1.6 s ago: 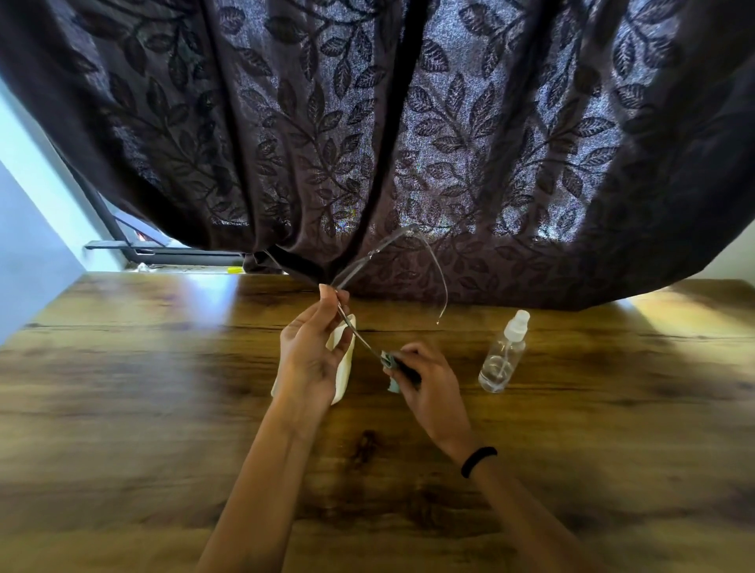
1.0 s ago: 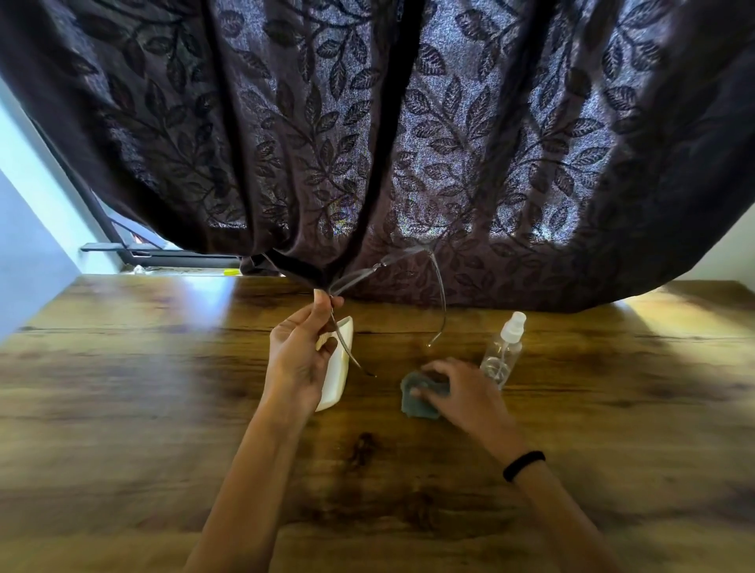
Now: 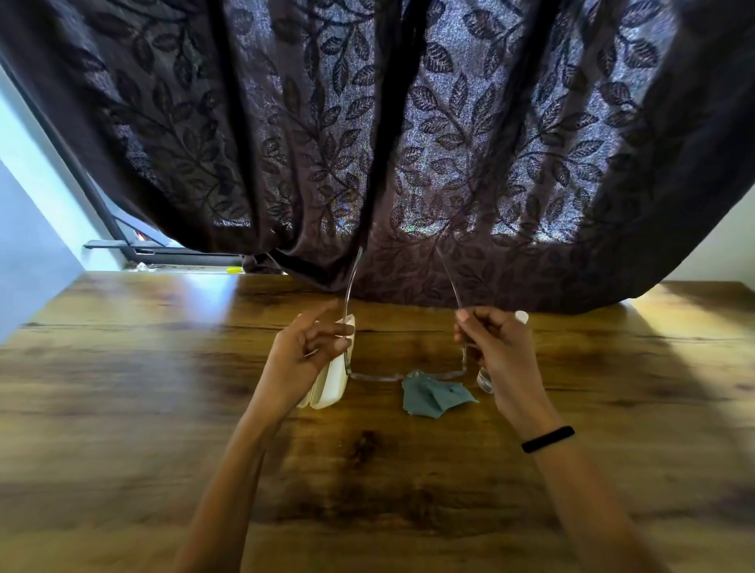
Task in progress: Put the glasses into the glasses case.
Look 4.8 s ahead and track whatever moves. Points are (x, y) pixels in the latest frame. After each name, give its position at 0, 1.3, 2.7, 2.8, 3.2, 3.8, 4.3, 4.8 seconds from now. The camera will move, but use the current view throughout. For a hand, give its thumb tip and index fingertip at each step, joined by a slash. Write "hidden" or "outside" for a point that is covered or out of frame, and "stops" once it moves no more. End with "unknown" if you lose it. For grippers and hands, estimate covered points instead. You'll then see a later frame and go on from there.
thin-framed glasses: (405, 375) (396, 355) (326, 345) (327, 347) (340, 355) (341, 359) stops
left hand: (343, 345)/(343, 303) (349, 327)/(363, 302) (331, 390)/(283, 339) (332, 389)/(291, 338) (340, 399)/(314, 332) (337, 404)/(329, 345) (330, 404)/(328, 347) (328, 402)/(329, 349)
right hand: (461, 314)/(454, 312) (447, 339)/(439, 329) (339, 310)/(341, 310) (339, 311)/(342, 313) (355, 325)/(358, 325) (354, 329)/(360, 327) (360, 327)/(365, 326) (360, 328)/(368, 327)

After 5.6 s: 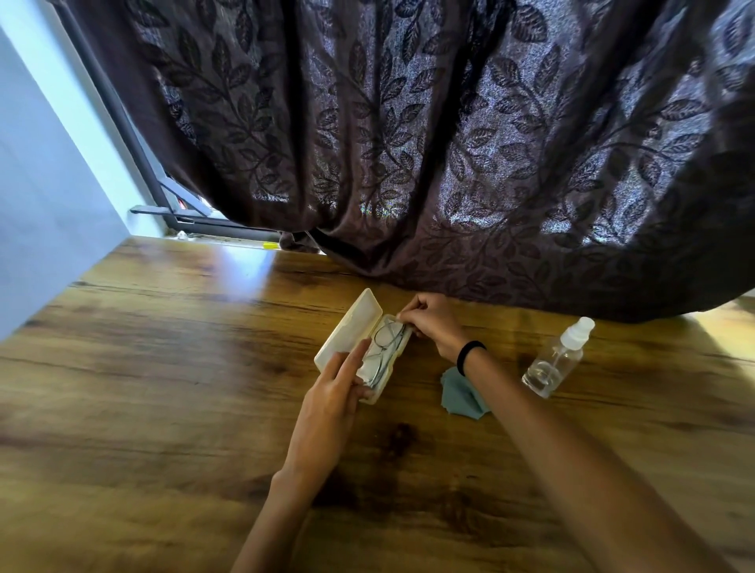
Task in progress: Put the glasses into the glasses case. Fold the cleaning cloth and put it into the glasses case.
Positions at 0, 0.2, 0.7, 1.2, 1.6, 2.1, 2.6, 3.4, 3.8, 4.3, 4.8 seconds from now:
teal cleaning cloth: (464, 395) (464, 395) (464, 395) (472, 403) (463, 386) (488, 380) (469, 417) (469, 406) (475, 407) (478, 408) (432, 406)
left hand: (365, 389)/(370, 338) (364, 386)/(368, 336) (442, 378)/(443, 362) (464, 375)/(465, 367) (456, 358)/(455, 355) (434, 393)/(458, 387) (433, 424)/(446, 418) (432, 396)/(432, 370) (480, 423)/(493, 399) (456, 398)/(472, 383) (415, 376)/(426, 359)
right hand: (396, 317)/(403, 316) (401, 311)/(406, 310) (466, 353)/(460, 353) (472, 379)/(465, 364) (482, 398)/(485, 389) (530, 400)/(510, 374) (509, 428)/(497, 413) (505, 388)/(508, 391) (505, 395)/(508, 394) (505, 407)/(512, 405) (426, 387)/(436, 373)

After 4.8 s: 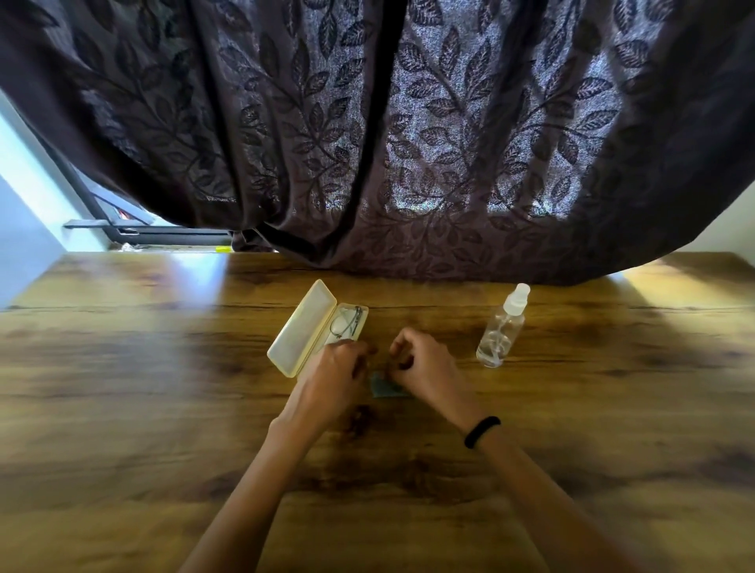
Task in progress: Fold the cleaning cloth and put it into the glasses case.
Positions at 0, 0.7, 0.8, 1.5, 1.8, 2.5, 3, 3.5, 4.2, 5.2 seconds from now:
teal cleaning cloth: (387, 384) (398, 385) (397, 385) (348, 331) (330, 332) (332, 332) (332, 332) (332, 332) hidden hidden
cream plastic glasses case: (317, 333) (317, 333) (317, 333) (317, 333) (317, 333) (317, 333) (315, 335) (324, 340) (341, 343) (339, 342)
left hand: (368, 357)/(378, 340) (391, 379)/(397, 358) (389, 379)/(393, 361) (339, 342)/(329, 316) (307, 327)/(314, 317) (294, 302)/(292, 286) (295, 308)/(311, 316) (330, 316)/(328, 315) (356, 338)/(330, 306) (356, 329)/(326, 309)
right hand: (380, 366)/(387, 352) (405, 384)/(418, 379) (405, 384)/(416, 379) (350, 312)/(349, 304) (331, 313)/(331, 307) (357, 319)/(360, 315) (352, 326)/(359, 330) (345, 328)/(358, 330) (364, 324)/(357, 331) (342, 319)/(352, 335)

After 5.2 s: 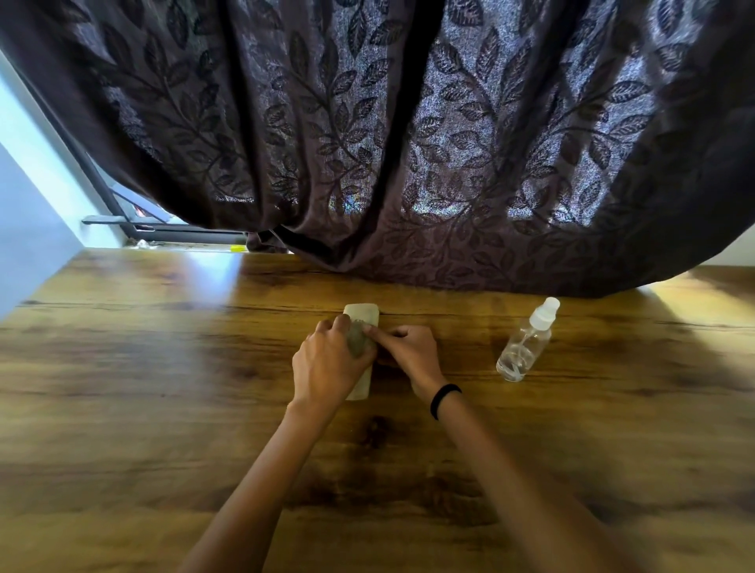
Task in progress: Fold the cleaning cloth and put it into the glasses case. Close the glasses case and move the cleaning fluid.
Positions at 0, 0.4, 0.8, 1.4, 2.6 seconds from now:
clear spray bottle with white cap: (526, 343) (526, 343) (526, 343) (526, 343) (397, 288)
left hand: (375, 337)/(345, 316) (388, 343)/(349, 309) (398, 329)/(364, 303) (513, 351)/(509, 328) (385, 290)/(377, 265)
right hand: (361, 326)/(370, 343) (370, 323)/(379, 343) (419, 331)/(417, 328) (556, 341)/(554, 334) (418, 281)/(418, 271)

